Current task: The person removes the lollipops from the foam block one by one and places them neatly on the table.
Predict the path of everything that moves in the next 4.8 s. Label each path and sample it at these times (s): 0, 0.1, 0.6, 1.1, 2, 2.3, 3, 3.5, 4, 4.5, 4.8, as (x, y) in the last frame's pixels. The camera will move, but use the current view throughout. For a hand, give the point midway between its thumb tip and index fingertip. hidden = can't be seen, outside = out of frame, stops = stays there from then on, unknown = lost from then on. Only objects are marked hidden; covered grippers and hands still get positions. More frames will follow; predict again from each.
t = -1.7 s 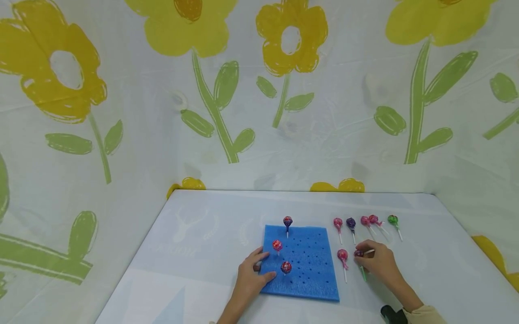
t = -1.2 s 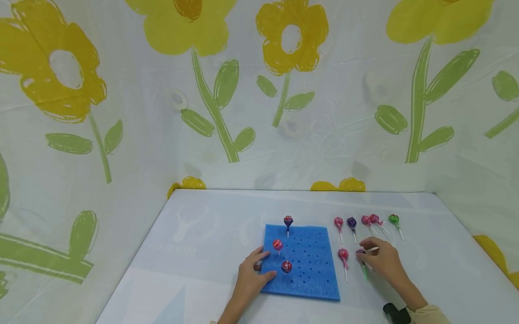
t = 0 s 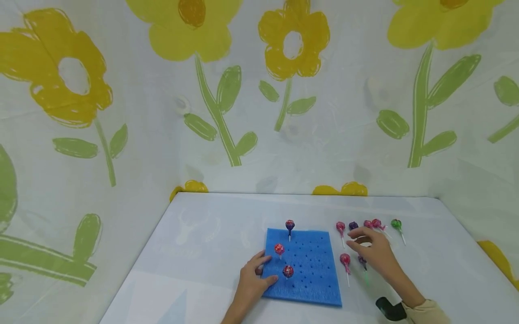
purple lollipop with white stick: (289, 226) (289, 226) (289, 226) (289, 226) (289, 226) (289, 226) (287, 228) (289, 228) (293, 224) (305, 224) (312, 225)
right hand: (348, 239) (345, 238) (330, 234) (318, 232) (295, 227) (287, 227) (284, 228) (286, 229) (289, 223) (301, 223) (308, 224)

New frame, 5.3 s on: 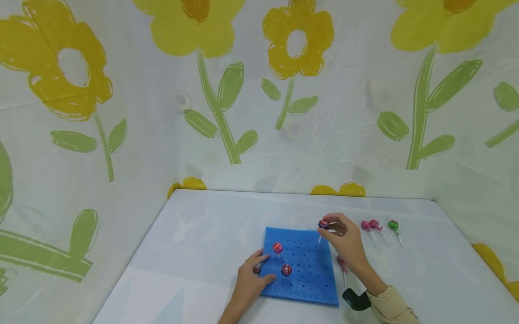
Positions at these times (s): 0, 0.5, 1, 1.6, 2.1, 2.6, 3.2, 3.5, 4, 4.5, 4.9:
purple lollipop with white stick: (323, 225) (333, 224) (342, 227) (353, 230) (365, 236) (376, 244) (383, 255) (382, 259) (377, 259) stops
right hand: (320, 225) (331, 224) (340, 226) (351, 229) (362, 233) (371, 239) (379, 251) (378, 257) (374, 258) (374, 261) (376, 262)

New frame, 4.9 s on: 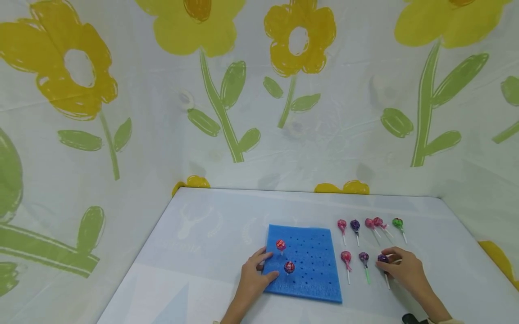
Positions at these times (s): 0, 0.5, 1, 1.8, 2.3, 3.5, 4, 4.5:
right hand: (380, 260) (380, 259) (383, 256) (351, 249) (333, 254) (293, 267) (282, 270) (283, 268)

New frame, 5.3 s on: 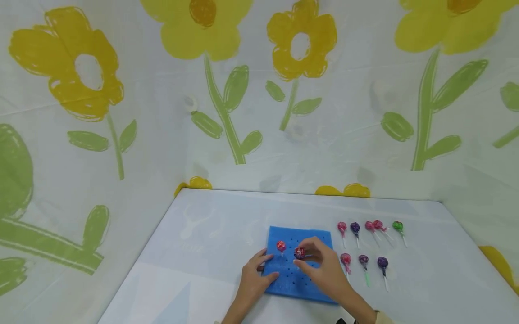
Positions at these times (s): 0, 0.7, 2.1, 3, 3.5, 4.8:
purple lollipop with white stick: (300, 254) (326, 246) (374, 247) (393, 253) (397, 257) (400, 265)
right hand: (295, 256) (321, 247) (369, 244) (388, 250) (395, 255) (398, 264)

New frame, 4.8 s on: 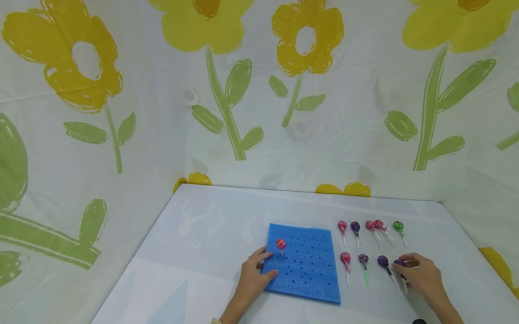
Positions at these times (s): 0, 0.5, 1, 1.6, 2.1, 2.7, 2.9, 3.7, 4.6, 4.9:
right hand: (398, 264) (391, 267) (395, 261) (399, 260) (382, 249) (350, 244) (342, 243) (317, 244) (292, 242) (282, 244)

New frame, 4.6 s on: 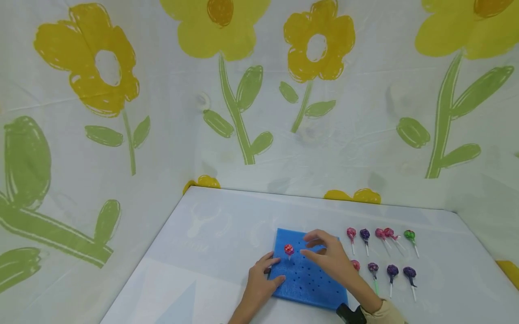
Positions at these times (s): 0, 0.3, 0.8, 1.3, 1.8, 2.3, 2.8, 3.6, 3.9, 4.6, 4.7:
red-pink lollipop: (289, 249) (289, 249) (289, 250) (289, 251) (300, 245) (318, 241) (335, 239) (375, 236) (388, 237) (409, 244) (412, 246)
right hand: (300, 247) (290, 248) (284, 251) (284, 251) (294, 245) (314, 242) (331, 237) (371, 234) (383, 234) (405, 242) (409, 243)

